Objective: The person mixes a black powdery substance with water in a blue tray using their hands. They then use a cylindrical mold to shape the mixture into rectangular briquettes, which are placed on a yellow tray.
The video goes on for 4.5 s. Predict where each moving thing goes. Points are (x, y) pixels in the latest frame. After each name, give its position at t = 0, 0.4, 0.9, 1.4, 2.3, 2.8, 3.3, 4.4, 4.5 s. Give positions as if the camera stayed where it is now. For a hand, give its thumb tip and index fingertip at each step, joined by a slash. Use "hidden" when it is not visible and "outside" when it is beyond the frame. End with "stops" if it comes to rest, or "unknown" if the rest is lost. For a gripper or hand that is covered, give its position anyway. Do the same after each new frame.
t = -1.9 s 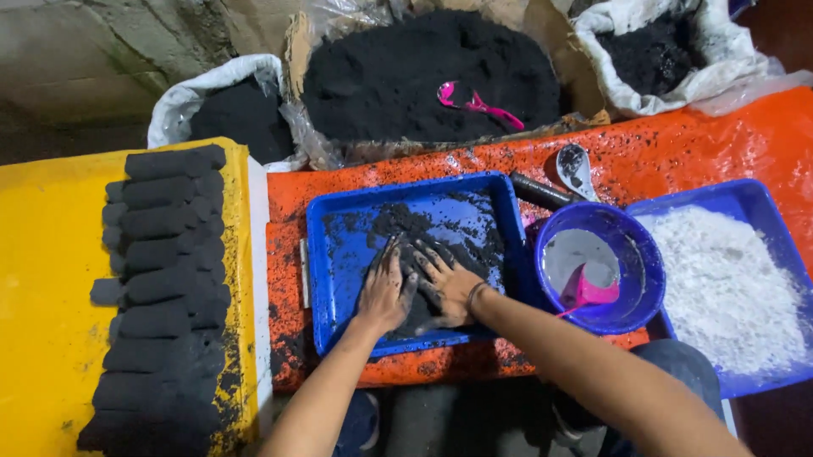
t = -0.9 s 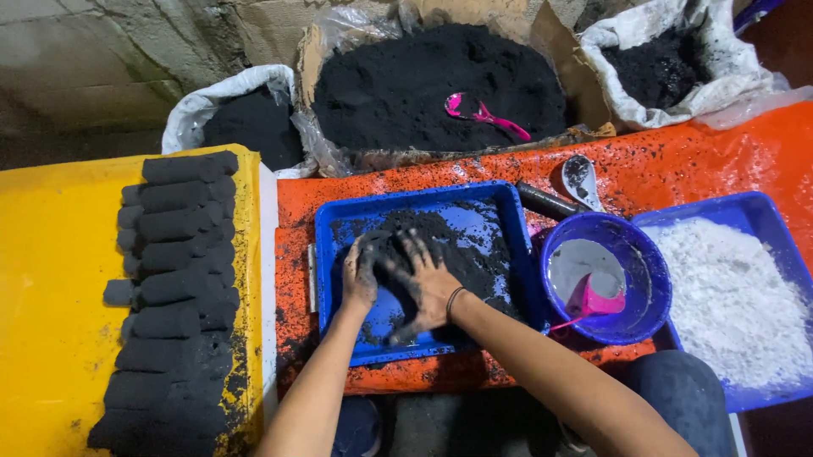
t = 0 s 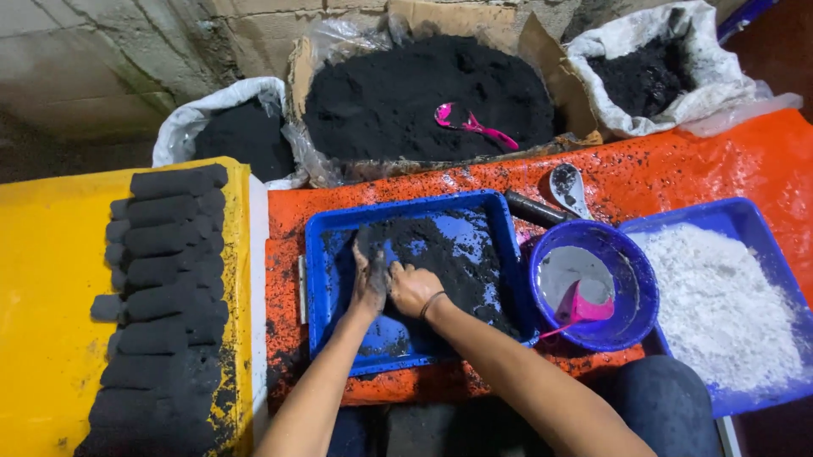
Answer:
left hand: (378, 242)/(360, 226) (397, 252)/(386, 236) (406, 261)/(396, 237) (386, 259)/(379, 238) (381, 257)/(369, 242) (385, 247)/(381, 233) (402, 251)/(389, 233) (412, 246)/(396, 231) (408, 241)/(394, 229)
right hand: (390, 283)/(398, 273) (420, 302)/(418, 269) (428, 264)/(456, 233) (384, 315)/(394, 257) (438, 284)/(455, 235) (398, 329)/(392, 266) (405, 281)/(399, 262) (397, 266)/(400, 235) (399, 271)/(399, 237)

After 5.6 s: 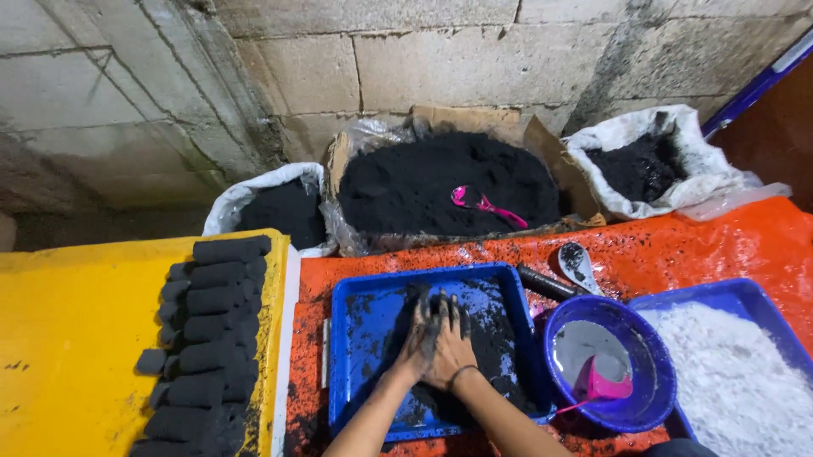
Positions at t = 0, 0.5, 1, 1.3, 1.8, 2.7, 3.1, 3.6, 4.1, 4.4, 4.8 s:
damp black powder mixture: (455, 349) (447, 351) (448, 353) (449, 352) (447, 352) (441, 358) stops
left hand: (431, 313)/(417, 296) (428, 320)/(412, 299) (426, 312)/(414, 295) (426, 317)/(416, 297) (441, 318)/(417, 297) (418, 345)/(411, 323) (426, 340)/(418, 308) (412, 332)/(416, 310) (403, 333)/(386, 316) (413, 325)/(394, 310) (418, 321)/(407, 312)
right hand: (413, 361)/(423, 306) (434, 341)/(428, 331) (417, 379)/(437, 305) (427, 352)/(421, 337) (453, 311)/(469, 286) (429, 351)/(425, 322) (429, 360)/(425, 325) (434, 359)/(428, 324) (418, 389)/(440, 315) (395, 407)/(400, 329) (424, 362)/(424, 354)

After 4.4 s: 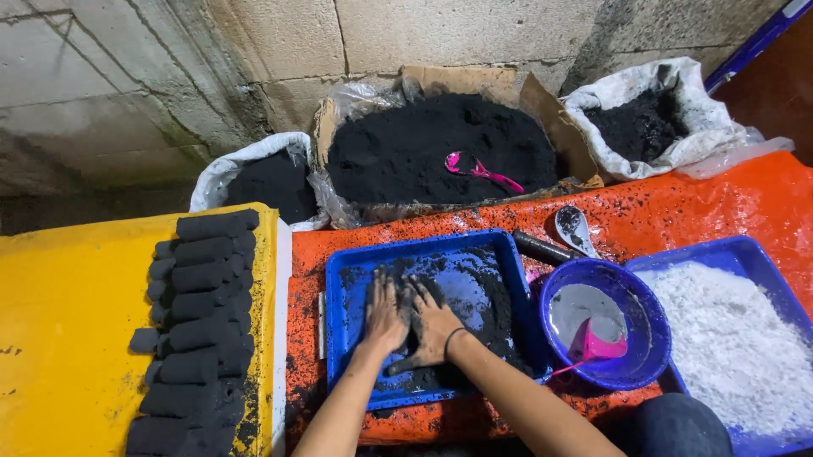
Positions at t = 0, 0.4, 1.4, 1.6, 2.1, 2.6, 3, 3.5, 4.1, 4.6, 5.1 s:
left hand: (408, 294)/(389, 280) (413, 290)/(402, 281) (421, 288)/(404, 274) (419, 299)/(400, 279) (416, 278)/(412, 263) (417, 292)/(410, 274) (423, 294)/(415, 277) (434, 278)/(412, 260) (432, 297)/(425, 286) (429, 304)/(422, 286) (427, 301)/(418, 287)
right hand: (392, 374)/(395, 298) (422, 329)/(421, 322) (424, 332)/(420, 315) (426, 331)/(440, 297) (423, 290)/(433, 261) (419, 330)/(418, 323) (425, 332)/(443, 289) (426, 338)/(416, 302) (438, 324)/(443, 307) (457, 306)/(453, 301) (462, 308)/(463, 304)

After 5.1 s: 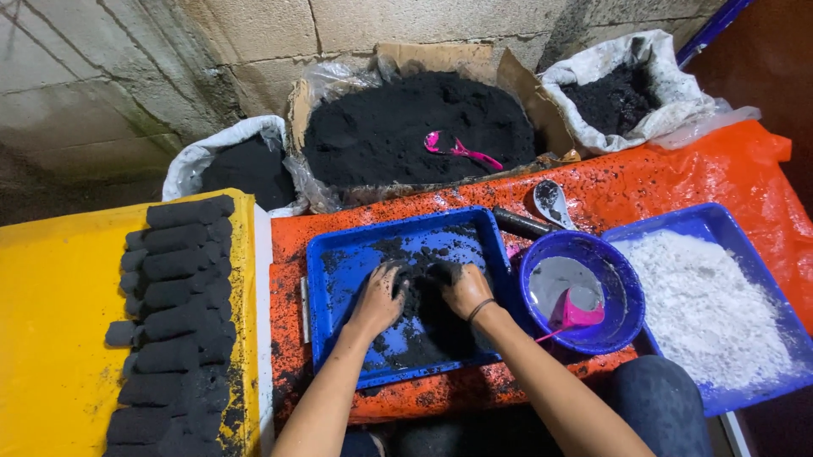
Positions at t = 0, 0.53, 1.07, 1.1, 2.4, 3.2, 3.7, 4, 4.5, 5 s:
left hand: (410, 279)/(400, 267) (413, 272)/(411, 255) (406, 270)/(387, 253) (405, 268)/(388, 252) (393, 281)/(396, 274) (399, 281)/(397, 270) (392, 278)/(396, 271) (390, 281)/(398, 274) (400, 284)/(399, 275) (385, 277)/(382, 273)
right hand: (446, 287)/(446, 283) (400, 331)/(420, 261) (417, 289)/(415, 285) (417, 290)/(416, 286) (443, 288)/(446, 287) (447, 287)/(451, 285) (446, 292)/(449, 289) (437, 335)/(454, 282) (425, 333)/(444, 277) (396, 307)/(390, 277)

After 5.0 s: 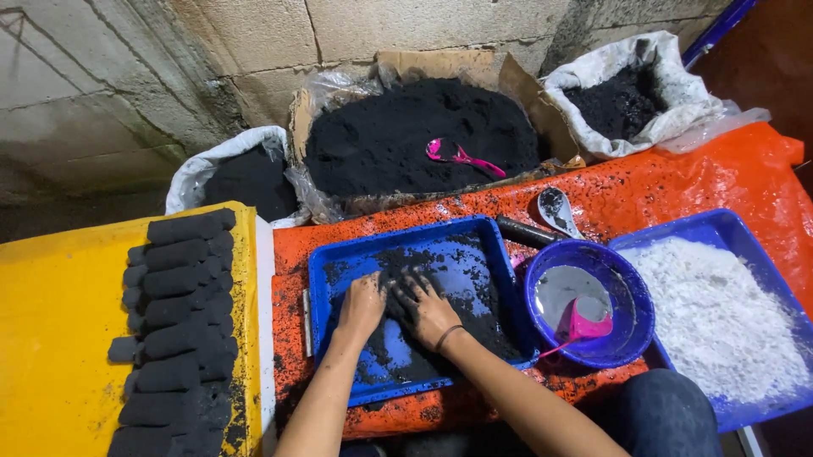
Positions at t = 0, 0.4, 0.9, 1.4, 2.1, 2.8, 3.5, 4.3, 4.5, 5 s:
damp black powder mixture: (419, 310) (413, 307) (421, 309) (422, 309) (425, 318) (435, 319) (419, 317) (425, 314) stops
left hand: (387, 288)/(385, 283) (380, 292)/(379, 283) (379, 304)/(382, 288) (400, 305)/(393, 274) (420, 303)/(400, 275) (418, 303)/(419, 290) (393, 296)/(386, 295) (388, 306)/(392, 296) (379, 307)/(391, 301) (391, 294)/(384, 285)
right hand: (399, 318)/(392, 287) (421, 297)/(422, 285) (395, 325)/(403, 278) (397, 346)/(398, 298) (415, 312)/(413, 298) (444, 296)/(449, 275) (429, 326)/(426, 295) (449, 306)/(450, 298) (456, 303)/(454, 295) (428, 329)/(449, 276)

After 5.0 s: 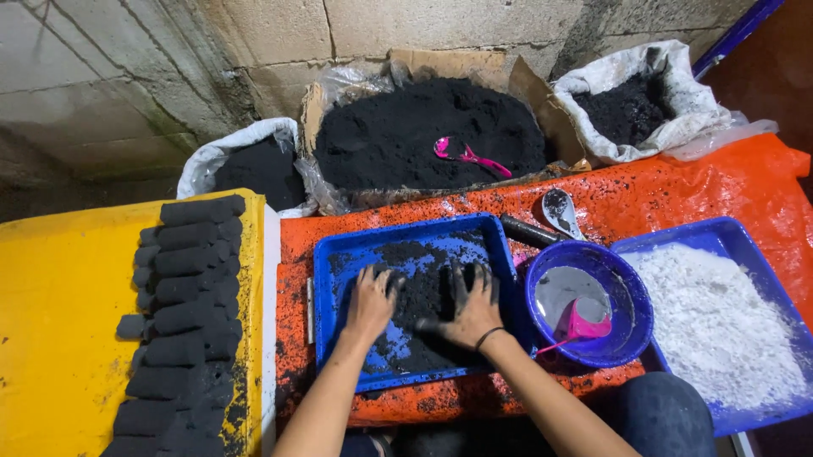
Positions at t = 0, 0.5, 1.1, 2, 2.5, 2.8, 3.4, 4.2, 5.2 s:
damp black powder mixture: (427, 305) (429, 303) (433, 307) (430, 315) (434, 305) (445, 302) (442, 303) (426, 296) (406, 298)
left hand: (395, 285)/(389, 277) (408, 285)/(397, 259) (414, 279)/(394, 250) (411, 271)/(397, 256) (419, 276)/(410, 258) (433, 283)/(417, 265) (433, 286)/(424, 262) (415, 258)/(406, 248) (383, 256)/(381, 251)
right hand: (430, 321)/(453, 270) (403, 315)/(402, 266) (422, 327)/(447, 270) (413, 295)/(409, 294) (429, 338)/(469, 284) (428, 356)/(468, 303) (432, 315)/(475, 294) (415, 266)/(428, 243) (403, 350)/(384, 296)

